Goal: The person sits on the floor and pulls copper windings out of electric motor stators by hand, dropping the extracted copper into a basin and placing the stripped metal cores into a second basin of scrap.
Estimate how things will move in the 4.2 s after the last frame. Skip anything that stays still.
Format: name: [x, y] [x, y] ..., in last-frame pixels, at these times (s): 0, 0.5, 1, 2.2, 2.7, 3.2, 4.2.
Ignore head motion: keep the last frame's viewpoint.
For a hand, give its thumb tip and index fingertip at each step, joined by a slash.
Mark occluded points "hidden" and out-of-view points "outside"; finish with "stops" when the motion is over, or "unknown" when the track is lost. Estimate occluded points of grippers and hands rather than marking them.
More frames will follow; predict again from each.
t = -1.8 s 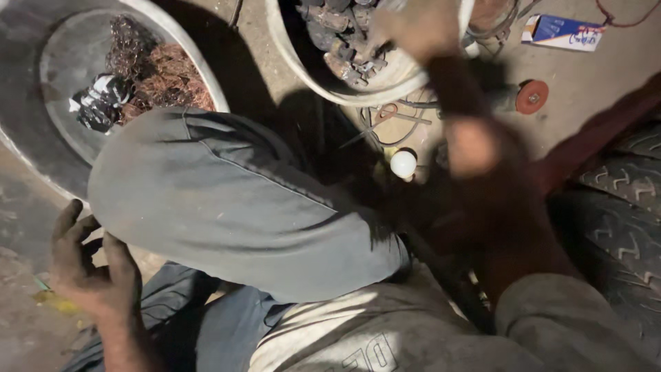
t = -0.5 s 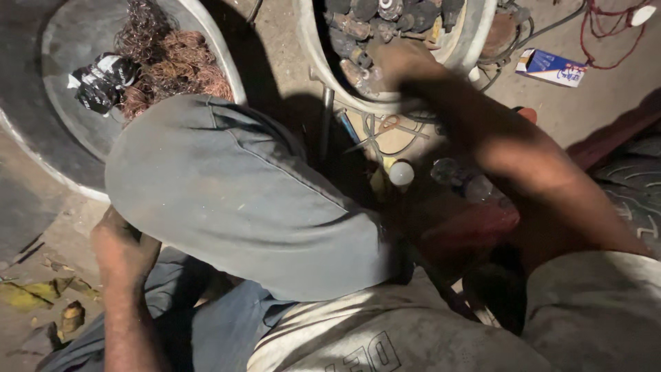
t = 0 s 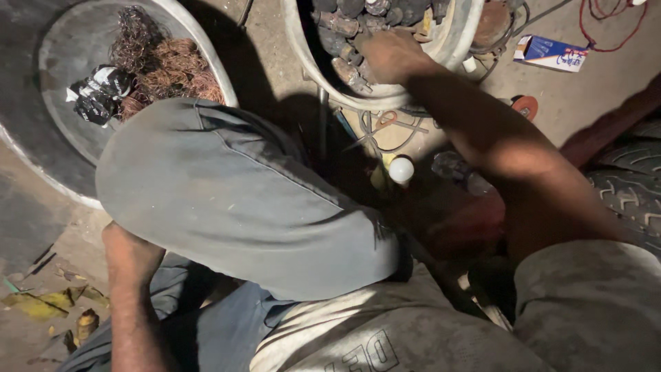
round toothed motor stator with copper windings: hidden hidden hidden hidden [455, 23] [433, 50] outside
left hand: [168, 216]/[157, 202] [169, 216]/[160, 198] [170, 215]/[160, 198] [171, 211]/[158, 189] [174, 210]/[164, 187] [159, 224]/[137, 204] outside
right hand: [376, 69]/[375, 55] [378, 63]/[374, 54] [371, 69]/[374, 56] [355, 91]/[374, 85] [470, 39]/[470, 36] [430, 37]/[436, 26] outside

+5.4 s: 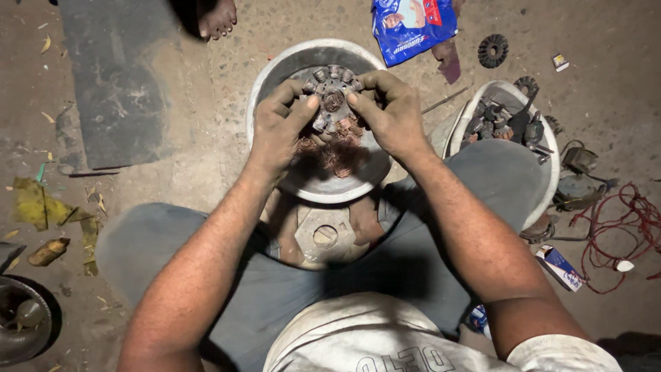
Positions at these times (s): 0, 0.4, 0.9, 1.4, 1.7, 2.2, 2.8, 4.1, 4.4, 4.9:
round toothed motor stator with copper windings: [333, 100] [326, 91] [327, 88] [315, 100] [311, 99] [317, 100] [313, 101] [285, 83] [290, 82] [294, 87]
left hand: [314, 99]/[319, 92] [308, 105]/[314, 81] [306, 111]/[306, 54] [297, 79]/[304, 77] [284, 78]/[295, 85] [312, 94]/[296, 86] [304, 92]/[290, 81] [268, 71]/[270, 64] [279, 74]/[266, 60] [298, 79]/[282, 68]
right hand: [352, 98]/[356, 86] [353, 102]/[352, 85] [358, 97]/[359, 62] [346, 112]/[343, 80] [342, 109]/[342, 83] [343, 104]/[346, 90] [345, 103]/[351, 103] [363, 80]/[365, 81] [335, 104]/[333, 80] [336, 102]/[335, 93]

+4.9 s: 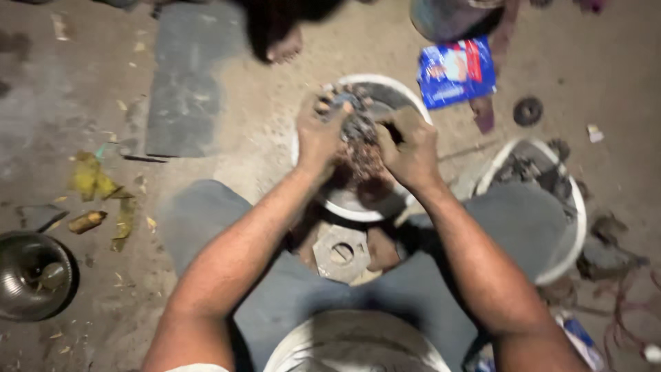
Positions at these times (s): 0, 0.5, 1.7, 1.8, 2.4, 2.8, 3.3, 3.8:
round toothed motor stator with copper windings: [345, 112] [331, 102] [336, 100] [339, 102] [295, 85] [334, 105] [314, 91] [322, 100]
left hand: [350, 105]/[338, 94] [336, 93]/[329, 85] [341, 96]/[332, 86] [341, 99]/[333, 90] [304, 79]/[291, 73] [332, 99]/[320, 86] [315, 85]/[307, 80] [324, 95]/[317, 84]
right hand: [380, 128]/[381, 120] [398, 122]/[398, 125] [388, 121]/[387, 118] [393, 120]/[391, 118] [413, 124]/[409, 125] [379, 134]/[379, 112] [387, 127]/[381, 130] [372, 135]/[378, 112]

